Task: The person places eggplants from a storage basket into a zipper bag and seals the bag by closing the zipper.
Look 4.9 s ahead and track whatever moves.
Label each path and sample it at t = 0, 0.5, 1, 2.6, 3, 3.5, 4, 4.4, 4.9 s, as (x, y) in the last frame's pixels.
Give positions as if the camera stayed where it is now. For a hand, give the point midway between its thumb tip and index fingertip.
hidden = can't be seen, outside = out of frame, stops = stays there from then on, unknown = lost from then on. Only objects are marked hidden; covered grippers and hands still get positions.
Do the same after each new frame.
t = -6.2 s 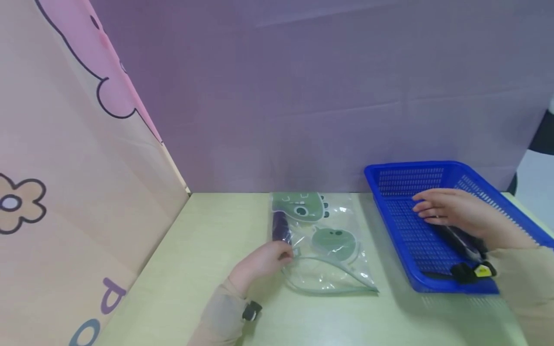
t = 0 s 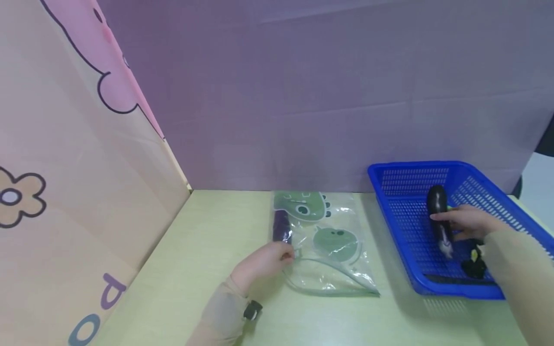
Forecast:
long dark purple eggplant: (440, 219) (440, 211) (440, 206) (440, 195) (436, 189) (422, 191) (408, 193) (390, 205) (370, 222)
right hand: (439, 217) (439, 208) (442, 200) (440, 186) (437, 182) unknown

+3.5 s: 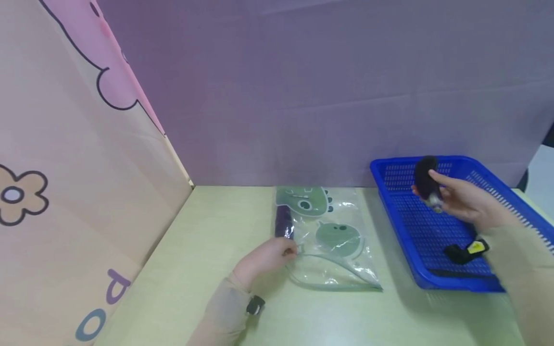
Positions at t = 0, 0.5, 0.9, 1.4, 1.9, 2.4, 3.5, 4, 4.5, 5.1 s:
long dark purple eggplant: (426, 187) (412, 189) (394, 202) (374, 219) (364, 228) (346, 247) (333, 262) (336, 273) (334, 281) (329, 287)

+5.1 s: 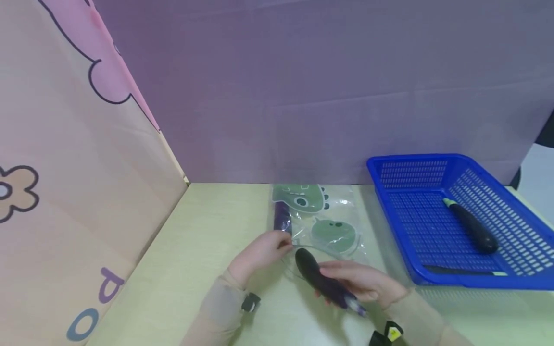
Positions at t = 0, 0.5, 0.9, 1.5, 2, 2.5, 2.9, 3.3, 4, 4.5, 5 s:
long dark purple eggplant: (325, 283) (321, 282) (318, 278) (314, 269) (309, 265) (306, 260) (305, 259) (305, 250) (301, 240) (300, 233) (298, 228)
right hand: (316, 274) (314, 273) (314, 264) (308, 255) (304, 251) (300, 249) (301, 246) (302, 240) (301, 232) (303, 225) (302, 222)

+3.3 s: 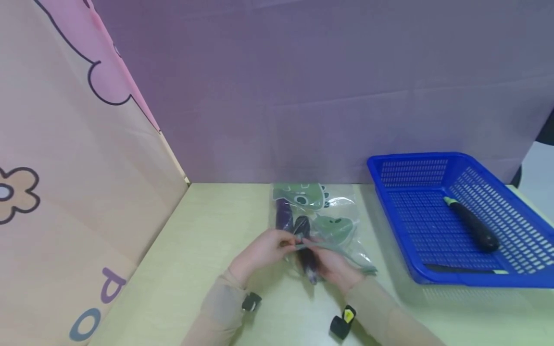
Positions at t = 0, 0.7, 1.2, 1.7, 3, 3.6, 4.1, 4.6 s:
long dark purple eggplant: (306, 249) (302, 240) (301, 232) (299, 227) stops
right hand: (302, 239) (302, 232) (304, 225) (303, 221) (300, 222) unknown

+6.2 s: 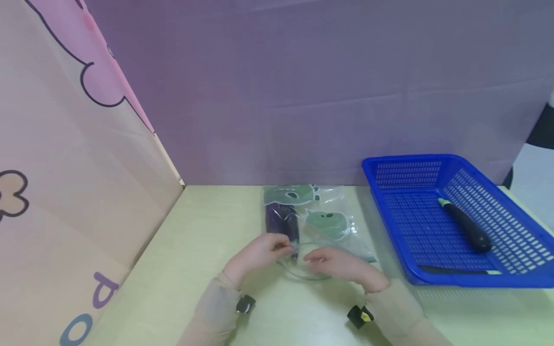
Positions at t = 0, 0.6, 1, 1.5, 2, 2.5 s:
right hand: (307, 261) (315, 260) (324, 251) (330, 243) (339, 232) (345, 230)

